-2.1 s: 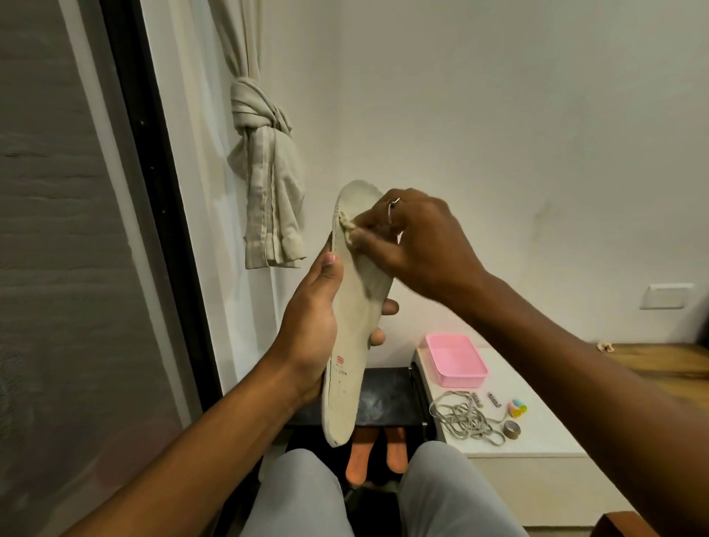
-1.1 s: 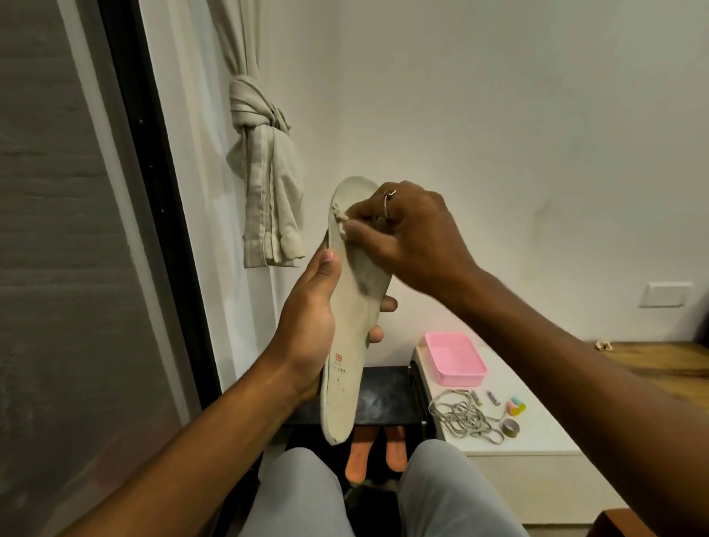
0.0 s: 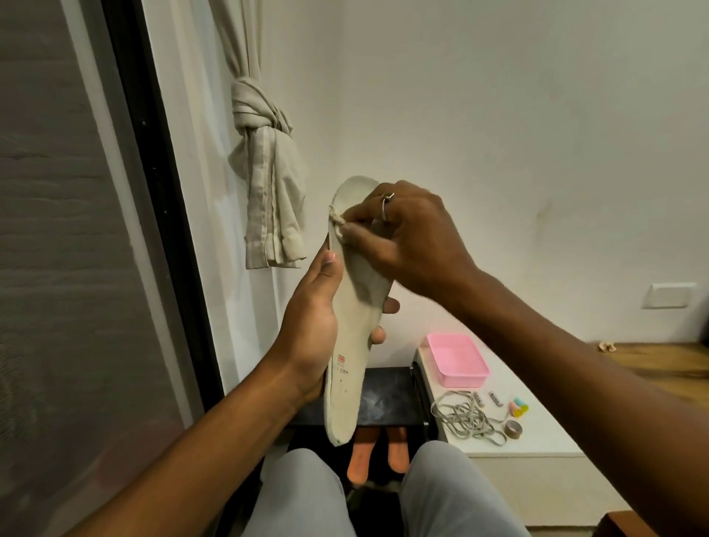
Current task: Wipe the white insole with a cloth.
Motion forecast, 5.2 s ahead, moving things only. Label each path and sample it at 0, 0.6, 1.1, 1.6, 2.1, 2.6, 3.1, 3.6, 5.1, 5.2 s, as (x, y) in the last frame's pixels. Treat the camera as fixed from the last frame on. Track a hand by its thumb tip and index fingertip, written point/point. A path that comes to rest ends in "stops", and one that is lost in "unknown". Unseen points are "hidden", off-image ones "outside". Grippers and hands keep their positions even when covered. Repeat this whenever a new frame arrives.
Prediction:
white insole: (356, 308) (359, 311) (357, 310) (357, 308) (350, 307) (352, 305) (355, 307) (344, 325) (357, 309) (358, 307)
small crumpled cloth: (337, 223) (355, 199) (335, 222) (361, 228) (347, 264) (352, 263) (360, 243) (336, 295) (334, 206) (335, 198)
right hand: (342, 227)/(343, 219) (358, 205)/(358, 201) (342, 227)/(343, 221) (369, 234)/(368, 229) (354, 270)/(354, 264) (361, 265)/(364, 264) (368, 251)/(368, 247) (343, 294)/(342, 288) (342, 210)/(341, 206) (344, 201)/(343, 197)

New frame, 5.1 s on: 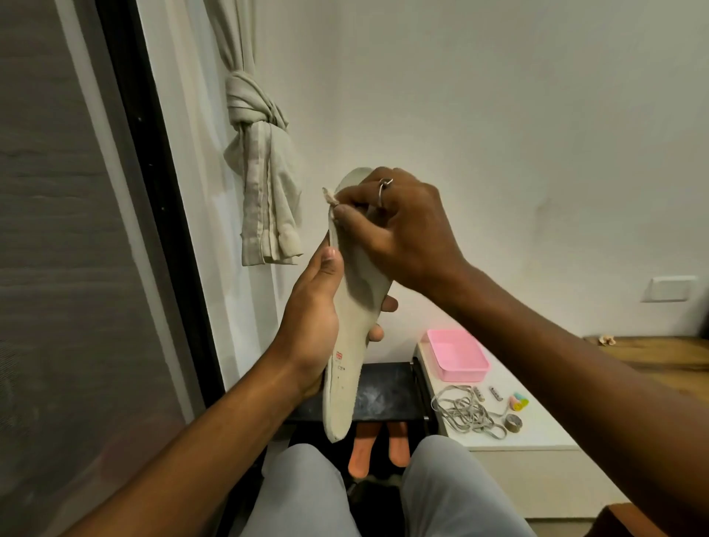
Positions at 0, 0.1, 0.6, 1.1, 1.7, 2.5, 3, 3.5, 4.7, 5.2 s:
white insole: (356, 304) (356, 302) (354, 303) (335, 303) (344, 295) (339, 296) (336, 286) (354, 305) stops
small crumpled cloth: (331, 200) (332, 192) (349, 199) (321, 268) (349, 224) (340, 269) (333, 307) (350, 221) (363, 274) (370, 255)
left hand: (336, 245)/(372, 239) (337, 245)/(370, 236) (332, 244)/(367, 234) (309, 235)/(355, 243) (317, 235)/(362, 236) (318, 235)/(355, 233) (321, 235)/(354, 234) (333, 244)/(375, 249) (335, 245)/(367, 237) (334, 247)/(370, 244)
right hand: (339, 205)/(339, 200) (341, 196)/(340, 191) (356, 203)/(358, 198) (325, 269)/(323, 260) (354, 230)/(358, 224) (347, 270)/(351, 270) (338, 308)/(340, 303) (357, 223)/(361, 215) (373, 273)/(370, 270) (377, 258)/(376, 249)

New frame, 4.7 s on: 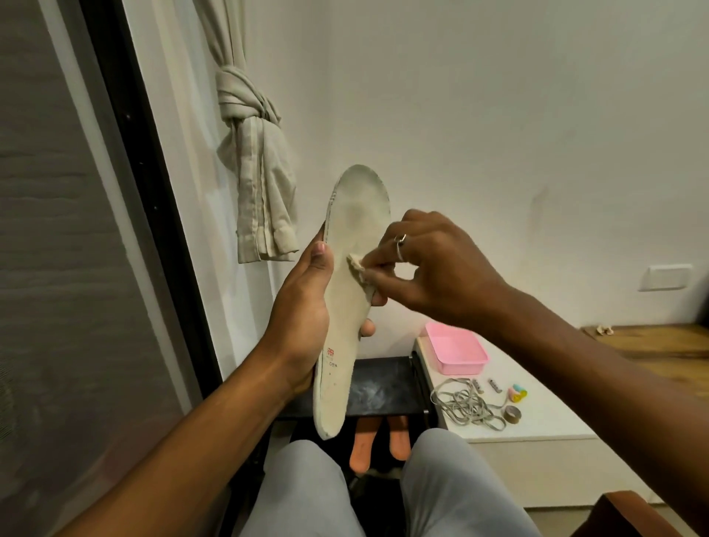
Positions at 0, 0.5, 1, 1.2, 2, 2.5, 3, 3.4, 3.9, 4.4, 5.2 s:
white insole: (347, 301) (352, 301) (344, 314) (345, 301) (348, 273) (346, 255) (341, 249) (345, 250) (343, 251) (337, 243) (332, 240)
small crumpled cloth: (357, 268) (363, 249) (323, 259) (336, 236) (334, 255) (330, 250) (331, 281) (334, 282) (350, 255) (321, 266) (312, 260)
left hand: (327, 239)/(359, 231) (326, 241)/(363, 238) (326, 252)/(377, 264) (341, 249)/(391, 259) (325, 254)/(370, 256) (323, 252)/(368, 252) (319, 249)/(352, 247) (322, 252)/(358, 248) (321, 250)/(357, 244) (309, 244)/(352, 247) (296, 242)/(343, 246)
right hand: (366, 267)/(364, 264) (370, 252)/(370, 243) (327, 262)/(328, 253) (342, 243)/(345, 234) (336, 259)/(338, 253) (336, 255)/(336, 250) (338, 281)/(339, 277) (341, 284)/(341, 282) (354, 252)/(355, 249) (325, 270)/(325, 264) (318, 265)/(318, 260)

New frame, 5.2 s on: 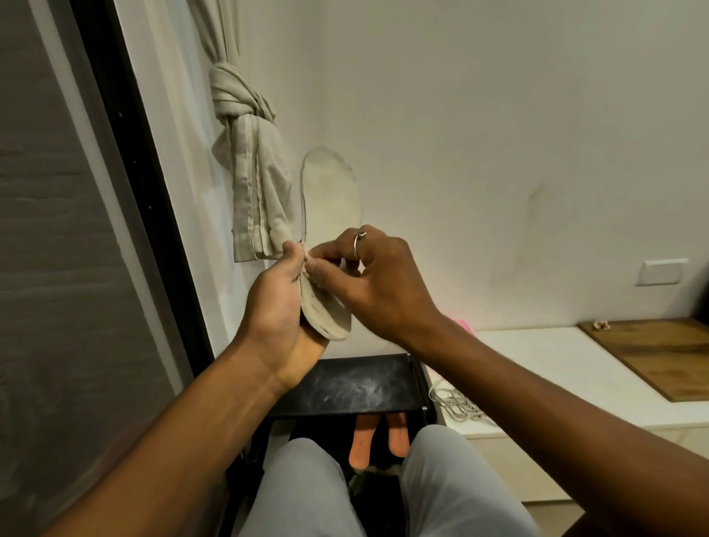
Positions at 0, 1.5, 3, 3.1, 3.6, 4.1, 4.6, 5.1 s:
white insole: (327, 238) (315, 244) (335, 247) (336, 258) (353, 259) (346, 252) (343, 245) (341, 244)
small crumpled cloth: (307, 258) (311, 291) (316, 256) (332, 235) (345, 205) (333, 241) (328, 273) (335, 269)
left hand: (290, 240)/(339, 244) (281, 239)/(327, 239) (305, 252)/(347, 248) (310, 252)/(348, 246) (324, 252)/(361, 249) (323, 253)/(355, 244) (319, 250)/(346, 245) (313, 250)/(348, 244)
right hand: (313, 263)/(313, 258) (320, 295)/(317, 291) (324, 254)/(325, 250) (335, 234)/(338, 229) (352, 201)/(353, 198) (340, 245)/(342, 240) (335, 272)/(337, 266) (341, 270)/(341, 263)

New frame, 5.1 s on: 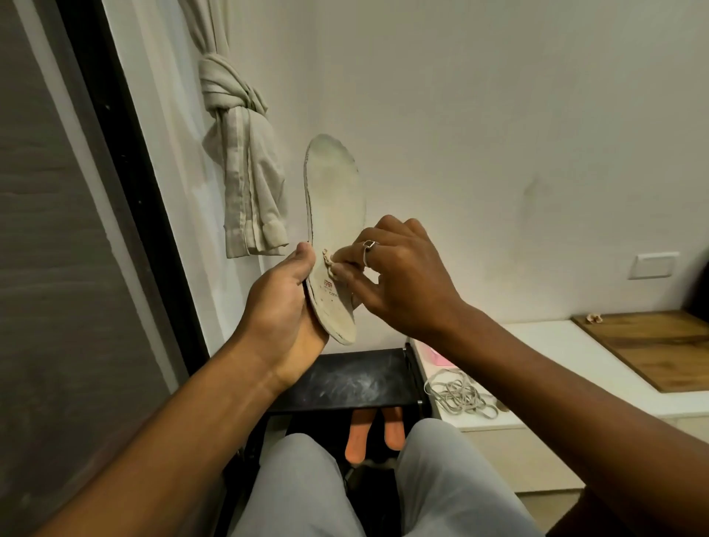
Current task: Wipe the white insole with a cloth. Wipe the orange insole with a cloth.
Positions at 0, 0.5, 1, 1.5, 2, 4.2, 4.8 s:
white insole: (335, 238) (302, 250) (305, 300) (309, 388) (300, 420) (318, 427) (318, 427)
small crumpled cloth: (329, 264) (308, 319) (325, 297) (318, 325) (317, 355) (350, 360) (359, 349)
orange insole: (360, 431) (360, 431) (360, 431) (360, 431) (360, 431) (360, 424) (358, 388)
left hand: (307, 244)/(342, 239) (275, 249)/(315, 253) (312, 319)/(313, 298) (300, 393)/(301, 395) (287, 422)/(290, 429) (360, 425)/(359, 431) (349, 406)/(348, 416)
right hand: (335, 264)/(335, 257) (317, 320)/(313, 320) (331, 292)/(325, 294) (321, 321)/(318, 325) (319, 353)/(316, 354) (352, 358)/(351, 357) (361, 350)/(364, 354)

